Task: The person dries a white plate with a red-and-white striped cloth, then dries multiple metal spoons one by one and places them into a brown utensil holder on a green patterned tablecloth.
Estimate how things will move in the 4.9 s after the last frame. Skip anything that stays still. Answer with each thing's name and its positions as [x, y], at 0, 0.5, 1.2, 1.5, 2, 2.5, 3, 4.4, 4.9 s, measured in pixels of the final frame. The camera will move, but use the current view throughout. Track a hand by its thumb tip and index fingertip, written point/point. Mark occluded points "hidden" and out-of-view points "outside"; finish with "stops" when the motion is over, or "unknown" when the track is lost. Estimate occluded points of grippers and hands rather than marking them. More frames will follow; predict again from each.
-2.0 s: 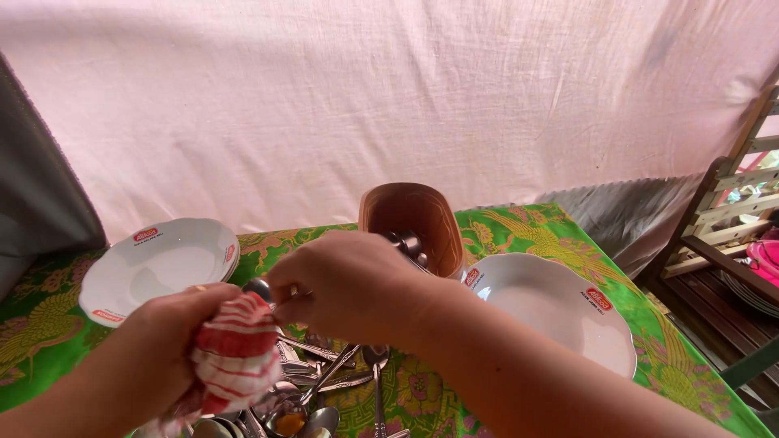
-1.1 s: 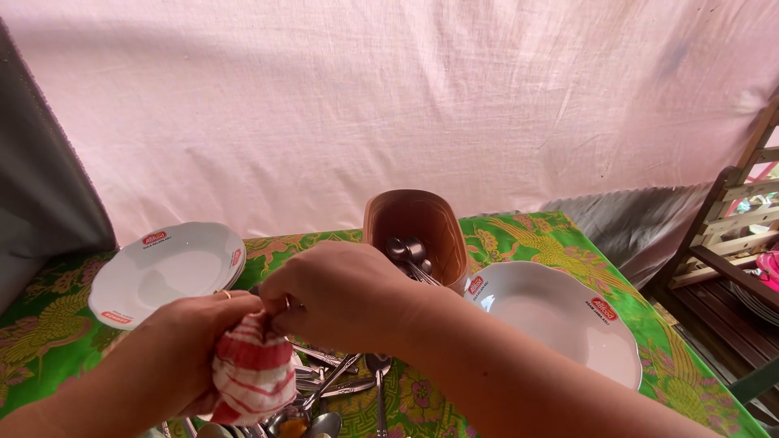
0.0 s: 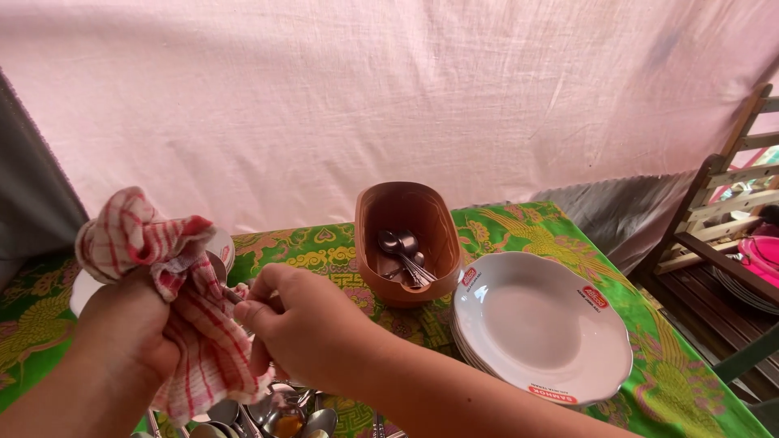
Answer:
red-and-white striped cloth: [177, 286] [171, 268] [198, 278] [201, 262] [203, 282] [196, 273] [125, 250] [144, 274] [153, 275]
metal spoon: [231, 296] [222, 303] [252, 349] [248, 378] [252, 328] [237, 313] [221, 298] hidden [209, 314]
left hand: [194, 252]/[200, 231] [192, 272]/[185, 240] [205, 265]/[202, 224] [210, 284]/[207, 250] [203, 270]/[224, 244] [200, 266]/[204, 245] [164, 224]/[181, 211] [174, 253]/[166, 222] [182, 270]/[193, 252]
right hand: [245, 311]/[248, 321] [225, 330]/[235, 338] [225, 315]/[226, 318] [228, 331]/[228, 328] [227, 291]/[214, 290] [230, 306]/[229, 312] [227, 279]/[218, 308] [200, 335]/[212, 349] [220, 338]/[229, 352]

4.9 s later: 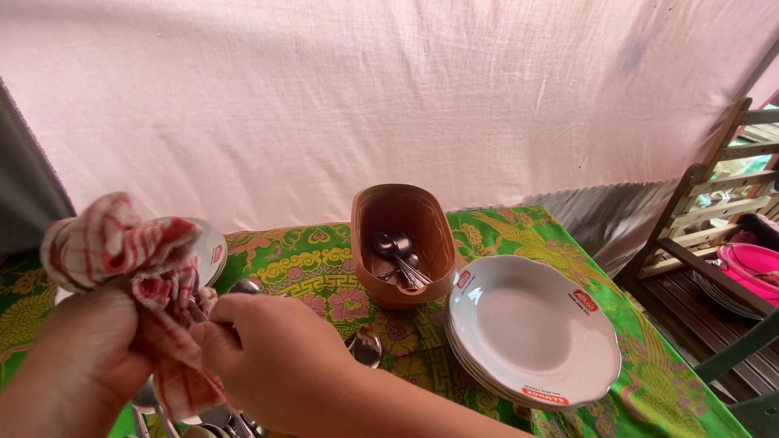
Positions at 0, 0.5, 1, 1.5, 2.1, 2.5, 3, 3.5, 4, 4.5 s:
red-and-white striped cloth: [140, 274] [139, 255] [213, 332] [244, 364] [213, 273] [225, 283] [207, 267] [199, 261] [201, 258] [95, 230]
metal spoon: [198, 314] [200, 294] [271, 308] hidden hidden hidden hidden hidden hidden [202, 289]
left hand: [171, 269]/[182, 250] [171, 238]/[172, 212] [219, 278]/[233, 320] [245, 309]/[235, 327] [214, 276]/[215, 266] [226, 273]/[242, 272] [196, 276]/[213, 260] [198, 253]/[213, 252] [196, 262]/[209, 232] [109, 200]/[141, 192]
right hand: [211, 337]/[219, 352] [211, 317]/[224, 337] [316, 315]/[306, 327] [289, 310]/[289, 319] [248, 319]/[229, 324] [252, 318]/[242, 317] [250, 316]/[250, 312] [229, 314]/[217, 326] [227, 324]/[237, 329] [211, 274]/[212, 293]

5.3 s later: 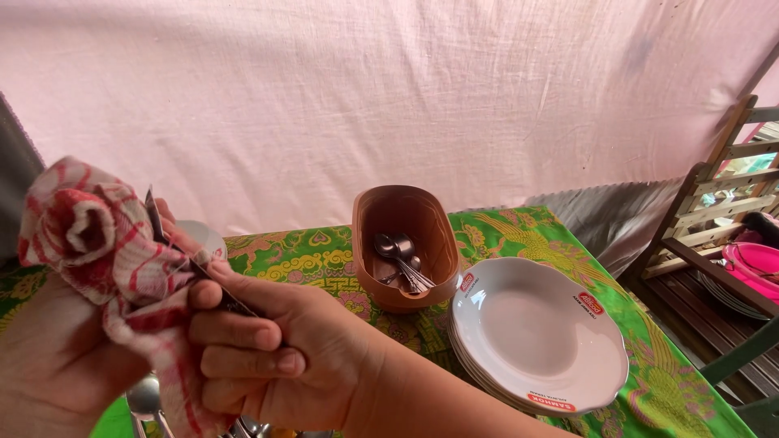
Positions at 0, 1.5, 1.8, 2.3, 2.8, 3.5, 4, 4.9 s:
red-and-white striped cloth: [112, 262] [159, 281] [192, 266] [216, 368] [228, 370] [220, 368] [226, 263] [198, 282]
metal spoon: [195, 268] [217, 321] hidden hidden hidden [262, 316] hidden hidden
left hand: [146, 244]/[169, 228] [166, 252]/[158, 235] [204, 271]/[235, 256] [225, 318]/[205, 346] [232, 319]/[242, 337] [230, 311]/[201, 336] [211, 256]/[222, 256] [192, 247]/[217, 234]
right hand: [219, 263]/[215, 297] [219, 345]/[238, 343] [226, 332]/[247, 330] [276, 344]/[296, 343] [284, 333]/[294, 338] [287, 317]/[301, 321] [247, 315]/[222, 315] [243, 318]/[237, 333]

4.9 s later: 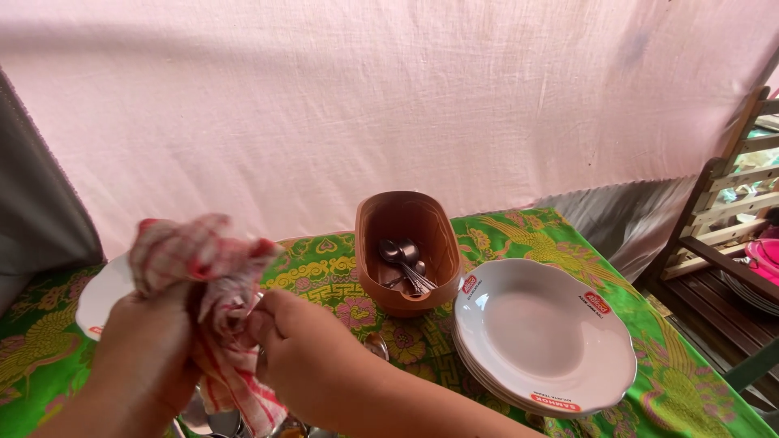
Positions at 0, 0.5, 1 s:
red-and-white striped cloth: [213, 292] [121, 250] [157, 277]
metal spoon: hidden [187, 312] [221, 323]
left hand: [207, 259]/[230, 246] [132, 220]/[170, 215] [200, 278]/[225, 264]
right hand: [255, 326]/[249, 340] [222, 318]/[221, 343] [224, 352]/[223, 357]

